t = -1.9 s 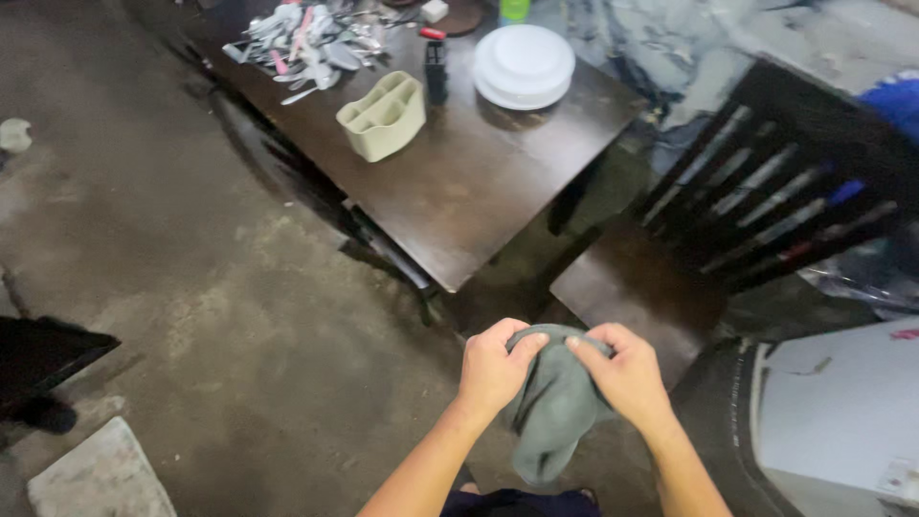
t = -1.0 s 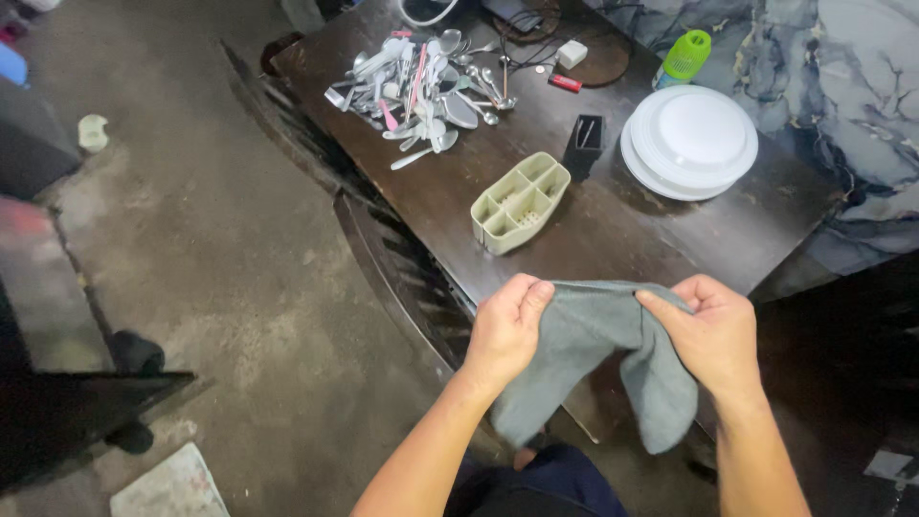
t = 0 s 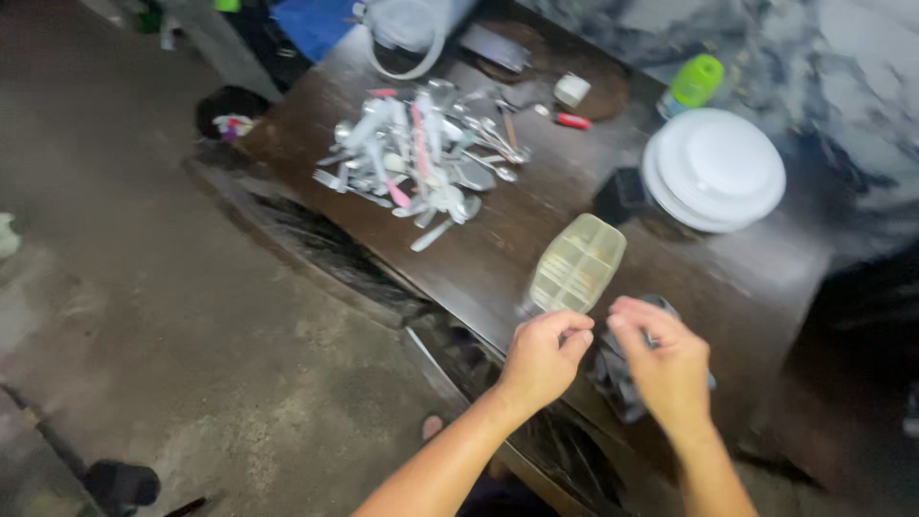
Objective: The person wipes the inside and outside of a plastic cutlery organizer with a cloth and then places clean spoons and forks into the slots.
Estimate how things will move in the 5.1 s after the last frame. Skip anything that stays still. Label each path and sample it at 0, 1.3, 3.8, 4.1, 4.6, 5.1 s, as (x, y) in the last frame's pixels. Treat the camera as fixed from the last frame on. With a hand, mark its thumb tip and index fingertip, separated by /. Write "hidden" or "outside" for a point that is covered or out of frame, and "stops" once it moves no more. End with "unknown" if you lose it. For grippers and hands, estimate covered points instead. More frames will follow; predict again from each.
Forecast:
left hand: (587, 335)/(587, 320) outside outside outside outside outside
right hand: (617, 321)/(621, 307) outside unknown

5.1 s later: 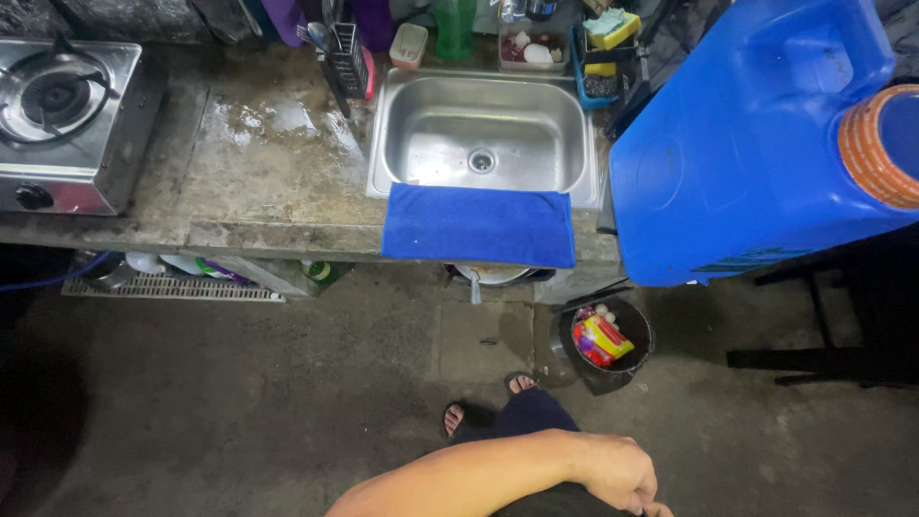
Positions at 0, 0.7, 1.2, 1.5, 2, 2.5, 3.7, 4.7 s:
blue cloth: (478, 225) (478, 225) (470, 216) (547, 275) (737, 490) outside outside outside
left hand: (637, 512)/(640, 506) (573, 311)/(566, 297) (485, 272)/(466, 258) (551, 235)/(557, 224) (746, 457)/(791, 421) outside outside outside
right hand: (672, 513)/(671, 488) (583, 306)/(588, 280) (530, 236)/(530, 233) (582, 229)/(560, 249) (819, 465)/(801, 476) outside outside outside

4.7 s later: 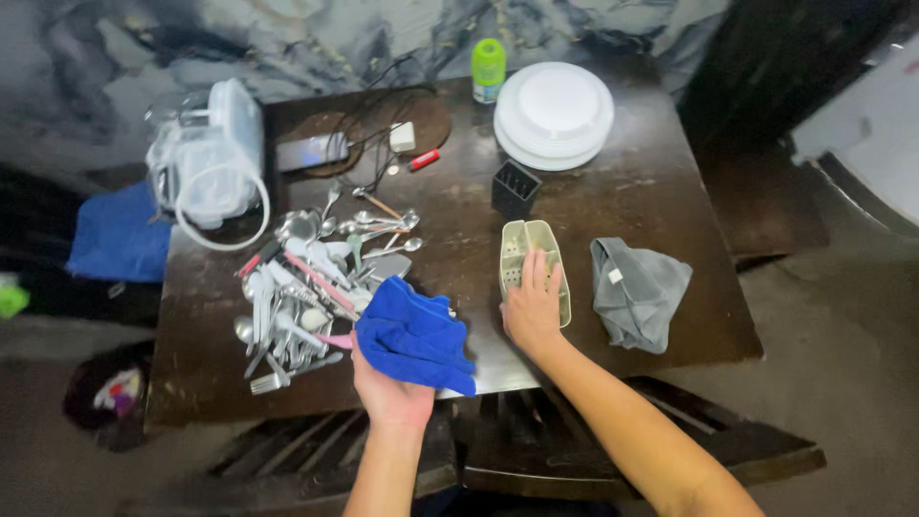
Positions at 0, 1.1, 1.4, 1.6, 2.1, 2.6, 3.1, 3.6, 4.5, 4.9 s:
blue cloth: (414, 337) (385, 259) (434, 348) (394, 336) (408, 307) (419, 325) (431, 348) (399, 281) (431, 316) (447, 340)
beige cutlery organizer half: (515, 263) (446, 296) (410, 261) (418, 244) (431, 263) (423, 246) (468, 288) (466, 286) (473, 289) (468, 325)
left hand: (359, 323)/(395, 294) (405, 239)/(431, 237) (419, 281)/(436, 267) (400, 292)/(412, 274) (389, 275)/(398, 273) (382, 282)/(415, 270) (412, 301)/(440, 282) (440, 316)/(425, 272) (443, 364)/(423, 286) (477, 376)/(484, 356)
right hand: (503, 314)/(521, 297) (483, 298)/(481, 310) (456, 261)/(448, 269) (461, 247)/(455, 265) (457, 277)/(461, 290) (429, 281)/(443, 292) (505, 234)/(436, 224) (501, 227)/(448, 228) (504, 246)/(477, 247) (464, 294)/(457, 280)

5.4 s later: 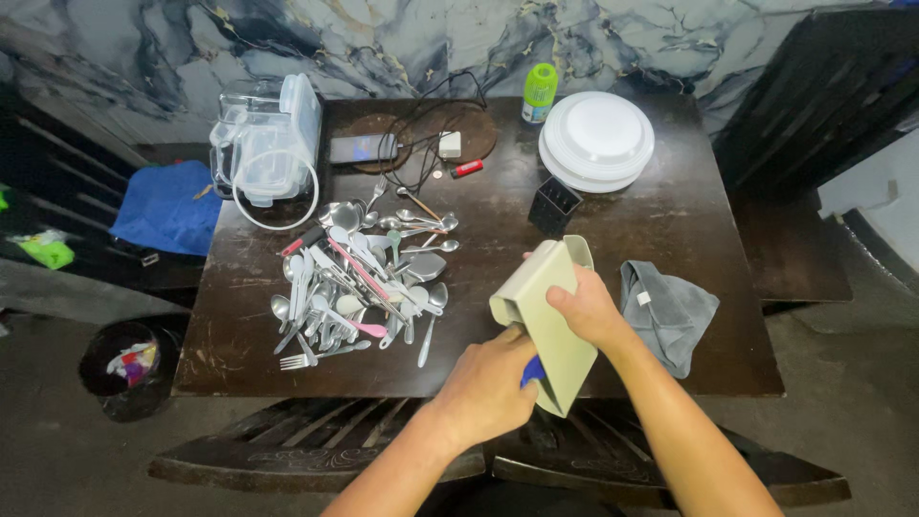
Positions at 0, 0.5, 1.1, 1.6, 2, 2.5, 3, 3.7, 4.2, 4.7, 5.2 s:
blue cloth: (533, 372) (514, 385) (523, 250) (482, 252) (475, 257) (506, 311) (460, 298) (462, 329) (462, 346) (518, 307) (500, 341)
beige cutlery organizer half: (546, 325) (565, 289) (531, 272) (510, 284) (502, 310) (551, 268) (548, 290) (518, 315) (562, 274) (570, 259) (528, 241)
left hand: (527, 377)/(546, 351) (523, 404)/(526, 372) (546, 281)/(510, 219) (483, 214)/(463, 223) (501, 220)/(473, 208) (514, 327)/(504, 282) (461, 300)/(436, 269) (531, 361)/(550, 327) (455, 345)/(451, 309) (523, 331)/(499, 280) (479, 296)/(479, 271)
right hand: (542, 297)/(527, 263) (557, 262)/(560, 242) (553, 267)/(550, 240) (495, 323)/(520, 251) (494, 338)/(517, 266) (598, 210)/(539, 215) (564, 215)/(500, 223) (508, 279)/(493, 234) (606, 194)/(560, 177) (573, 186)/(545, 160) (586, 226)/(579, 195)

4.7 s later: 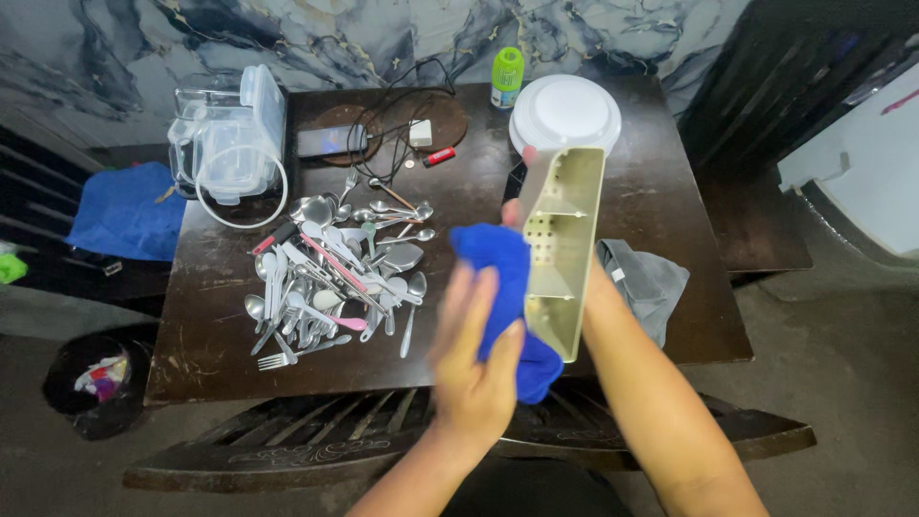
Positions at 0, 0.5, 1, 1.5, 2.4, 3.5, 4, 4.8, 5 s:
blue cloth: (505, 302) (491, 337) (377, 342) (376, 324) (405, 316) (548, 305) (541, 321) (516, 321) (581, 276)
beige cutlery organizer half: (560, 251) (517, 235) (400, 294) (413, 294) (459, 263) stops
beige cutlery organizer half: (543, 238) (543, 238) (543, 238) (543, 238) (443, 276) (808, 189) outside outside outside
left hand: (513, 325)/(486, 275) (469, 293)/(469, 268) (343, 276)/(387, 268) (400, 313)/(398, 307) (399, 304)/(409, 297) (530, 248)/(528, 278) (560, 240)/(540, 210) (523, 260)/(508, 253) (584, 270)/(567, 256)
right hand: (559, 179)/(531, 154) (574, 218)/(566, 187) (408, 338)/(415, 285) (428, 333)/(431, 323) (511, 313)/(534, 295) (579, 285)/(590, 249) (560, 318)/(602, 250) (610, 299)/(587, 251) (597, 297)/(596, 240)

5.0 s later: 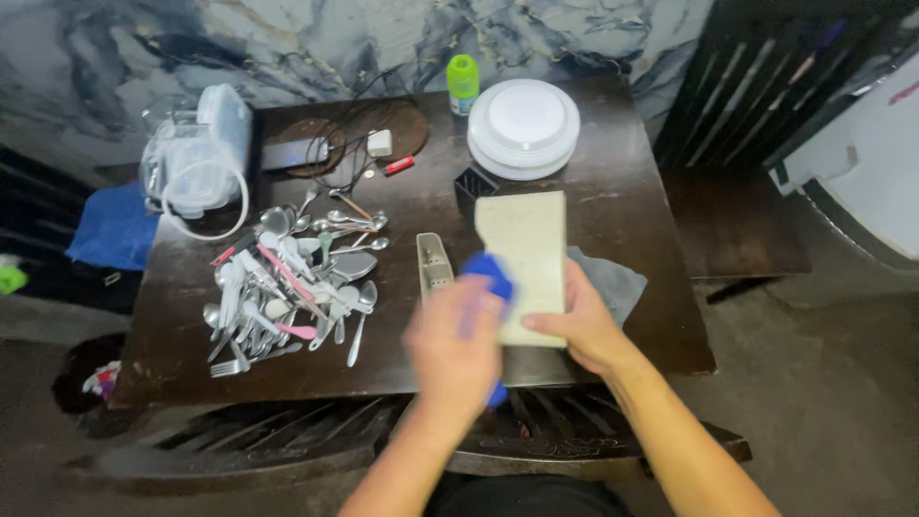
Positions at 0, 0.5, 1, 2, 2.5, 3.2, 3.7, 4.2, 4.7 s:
blue cloth: (490, 302) (541, 308) (501, 282) (443, 296) (472, 374) (431, 377) (375, 355) (426, 347) (423, 322)
beige cutlery organizer half: (435, 269) (435, 269) (435, 269) (435, 269) (435, 269) (462, 269) (477, 309) (487, 303) (491, 298)
beige cutlery organizer half: (526, 267) (525, 258) (532, 289) (491, 313) (495, 265) (526, 295) (545, 282) (519, 291) (518, 291)
left hand: (493, 295)/(479, 281) (539, 283)/(536, 256) (529, 248)/(532, 224) (420, 222)/(429, 197) (485, 301)/(463, 258) (470, 313)/(461, 310) (429, 305)/(423, 298) (463, 300)/(461, 287) (472, 291)/(475, 281)
right hand: (530, 319)/(536, 259) (523, 350)/(539, 273) (521, 357)/(534, 273) (546, 285)/(497, 284) (539, 267)/(524, 255) (540, 299)/(539, 286) (554, 285)/(560, 277) (529, 284)/(529, 276) (524, 285)/(523, 278)

